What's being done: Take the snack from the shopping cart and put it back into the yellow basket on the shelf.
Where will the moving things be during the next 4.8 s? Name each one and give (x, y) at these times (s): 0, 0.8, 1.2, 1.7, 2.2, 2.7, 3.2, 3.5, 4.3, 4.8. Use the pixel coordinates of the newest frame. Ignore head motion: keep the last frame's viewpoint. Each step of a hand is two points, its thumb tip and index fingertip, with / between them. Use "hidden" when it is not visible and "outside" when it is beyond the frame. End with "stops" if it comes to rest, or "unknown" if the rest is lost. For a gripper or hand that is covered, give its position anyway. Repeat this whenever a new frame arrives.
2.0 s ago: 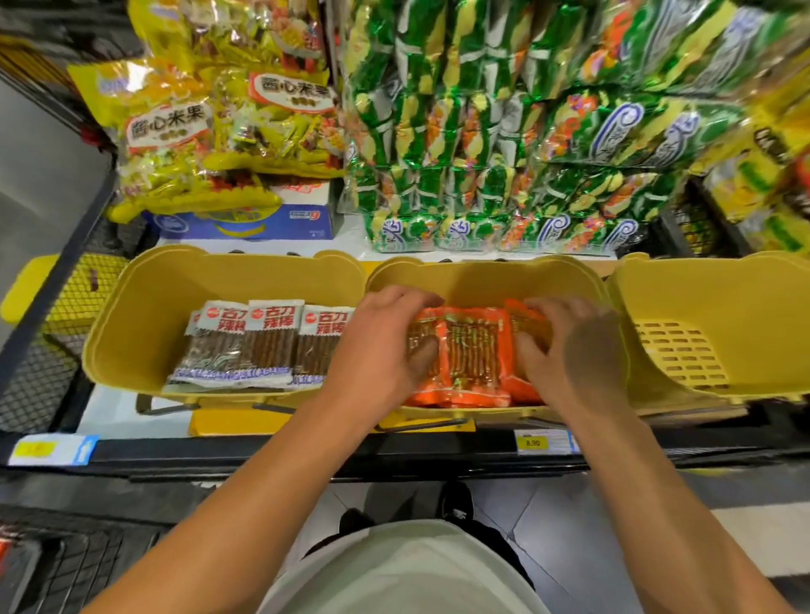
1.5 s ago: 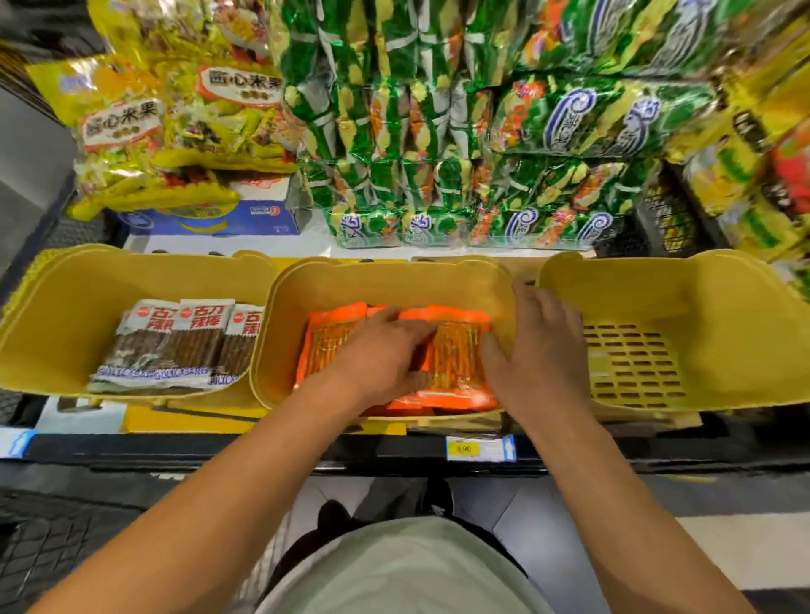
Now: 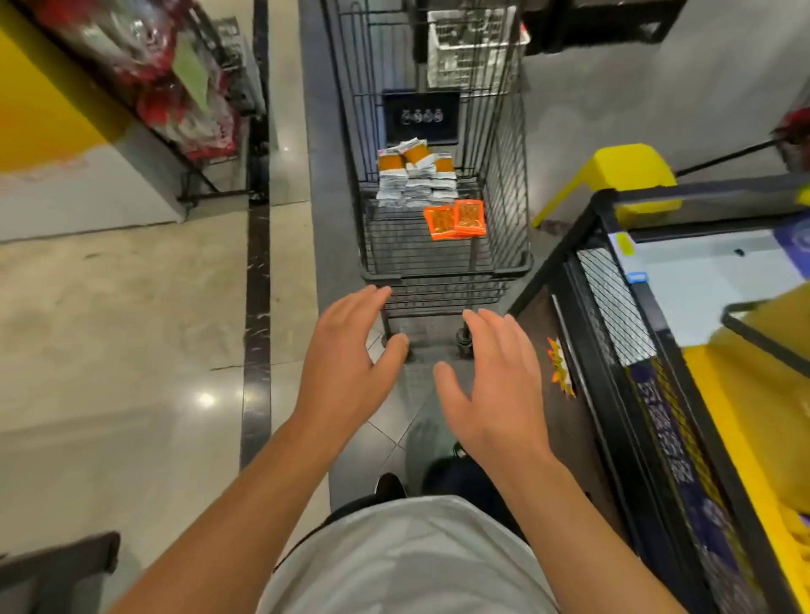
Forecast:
orange snack packet bunch: (440, 223) (440, 223) (440, 223) (440, 223) (439, 223) (438, 226) (423, 229) (419, 233) (414, 152) (382, 175)
orange snack packet bunch: (470, 216) (470, 216) (470, 216) (470, 216) (467, 211) (465, 216) (466, 223) (460, 229) (478, 150) (466, 200)
left hand: (399, 334)/(387, 284) (407, 182)/(396, 161) (401, 156)/(396, 143) (423, 202)/(415, 200) (435, 227)/(429, 226) (439, 220)/(428, 228) (415, 227)/(416, 229) (414, 228)/(411, 228) (409, 142)/(412, 143) (361, 168)/(376, 154)
right hand: (440, 357)/(468, 305) (435, 199)/(452, 178) (431, 176)/(453, 165) (451, 217)/(468, 212) (455, 221)/(468, 215) (461, 224)/(480, 210) (460, 231)/(468, 227) (461, 233)/(465, 229) (479, 162)/(476, 147) (460, 216)/(462, 203)

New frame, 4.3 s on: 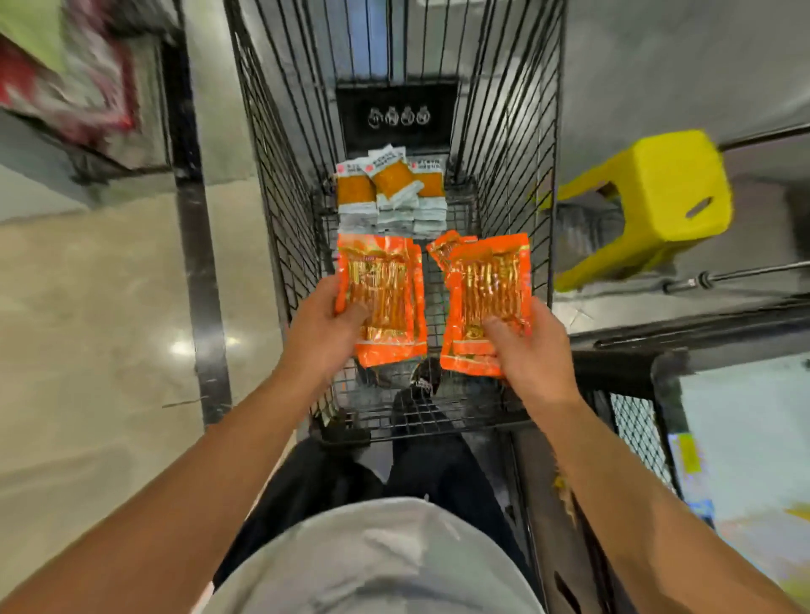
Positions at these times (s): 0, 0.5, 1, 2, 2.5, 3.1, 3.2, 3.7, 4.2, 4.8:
orange snack packet bunch: (382, 297) (318, 434) outside outside outside outside outside outside outside hidden
orange snack packet bunch: (489, 301) (471, 526) outside outside outside outside outside outside outside outside
left hand: (372, 300)/(378, 289) (280, 440)/(304, 427) outside outside outside outside outside outside outside outside
right hand: (487, 319)/(486, 300) (456, 552)/(461, 533) outside outside outside outside outside outside outside outside

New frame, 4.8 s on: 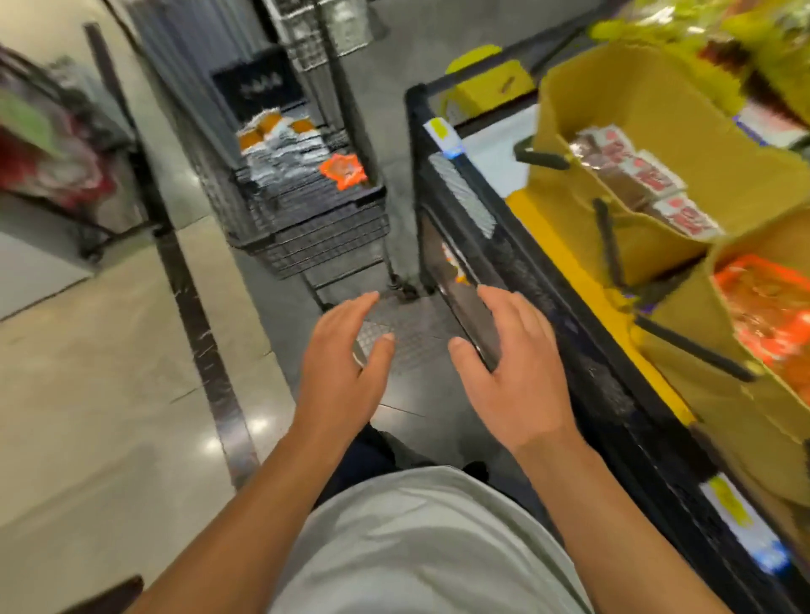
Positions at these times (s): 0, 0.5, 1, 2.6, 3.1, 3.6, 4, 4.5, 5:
orange snack packet: (342, 170) (342, 170) (342, 170) (342, 170) (316, 188) (302, 196) (297, 174) (244, 127) (166, 83)
orange snack packet: hidden hidden hidden (346, 157) (335, 174) (337, 180) (327, 161) (297, 96) (258, 67)
orange snack packet: hidden hidden hidden hidden hidden hidden (313, 173) (272, 109) (219, 78)
left hand: (387, 331)/(380, 291) (174, 253)/(167, 222) (159, 177)/(152, 161) (323, 168)/(318, 172) (311, 180)/(311, 177) (298, 187)/(295, 184) (292, 165)/(291, 164) (230, 117)/(235, 108) (149, 73)/(153, 56)
right hand: (457, 335)/(476, 287) (242, 255)/(260, 209) (219, 189)/(236, 155) (334, 183)/(351, 171) (335, 182)/(346, 178) (334, 187)/(343, 186) (325, 170)/(327, 170) (288, 102)/(290, 99) (239, 81)/(235, 65)

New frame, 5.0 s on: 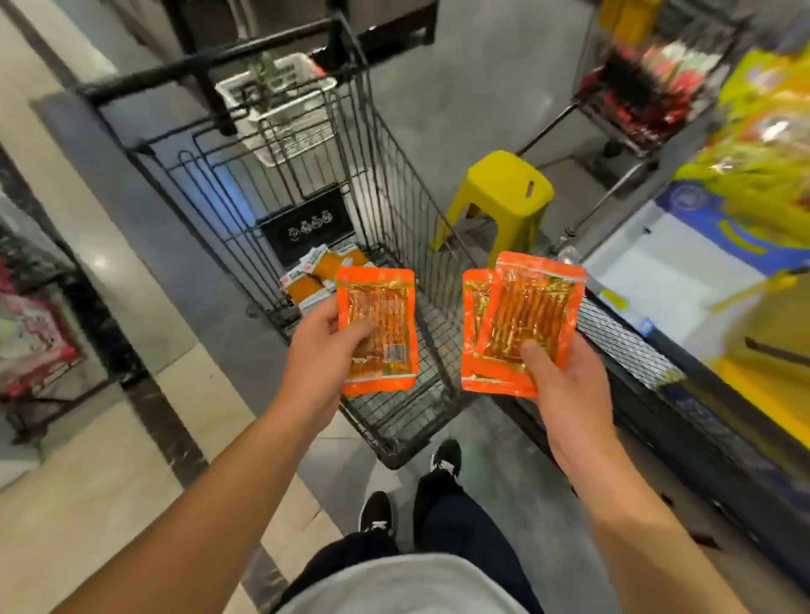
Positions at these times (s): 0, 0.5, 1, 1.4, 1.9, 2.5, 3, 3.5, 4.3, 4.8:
orange snack packet: (377, 329) (608, 437) outside outside outside outside outside outside hidden hidden
orange snack packet: (532, 314) outside outside outside outside outside outside outside outside outside
orange snack packet: (481, 332) outside outside outside outside outside outside outside outside outside
left hand: (366, 327)/(378, 310) (632, 432)/(618, 429) outside outside outside outside outside outside outside outside
right hand: (522, 339)/(519, 322) outside outside outside outside outside outside outside outside outside

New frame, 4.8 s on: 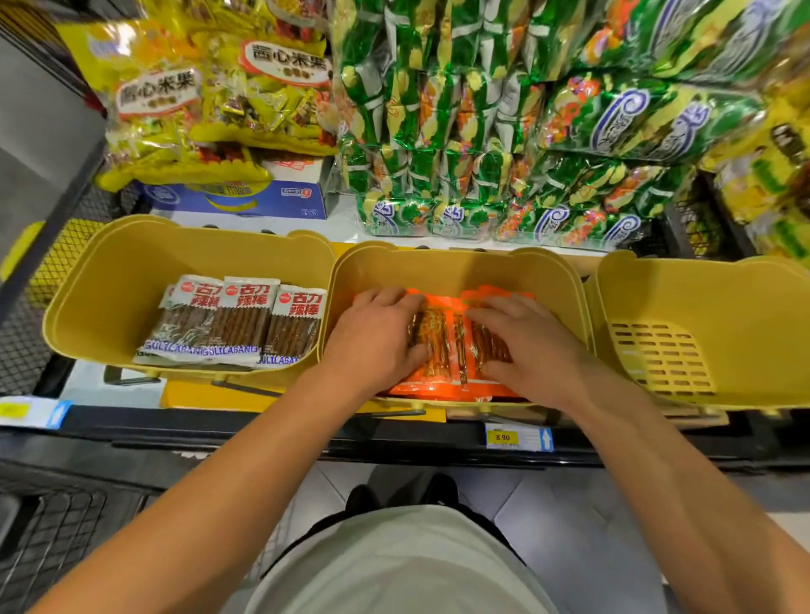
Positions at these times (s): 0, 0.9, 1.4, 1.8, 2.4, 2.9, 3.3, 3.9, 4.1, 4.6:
orange snack packet: (491, 344) (502, 332) stops
left hand: (430, 346)/(421, 288) outside/(366, 557) outside outside outside outside outside outside outside outside
right hand: (478, 364)/(462, 301) outside/(438, 549) outside outside outside outside outside outside outside outside

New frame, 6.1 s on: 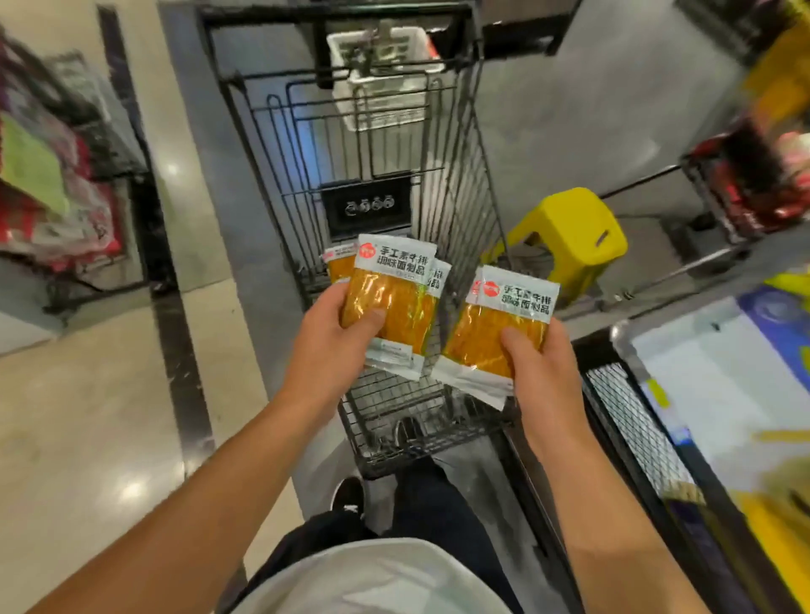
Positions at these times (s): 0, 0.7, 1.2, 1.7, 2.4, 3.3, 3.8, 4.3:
white and amber snack packet bunch: (391, 304) outside outside outside outside outside outside outside
white and amber snack packet bunch: (496, 335) outside hidden hidden outside outside outside outside
left hand: (378, 306)/(380, 286) outside outside outside outside outside outside outside
right hand: (504, 329)/(510, 305) outside unknown

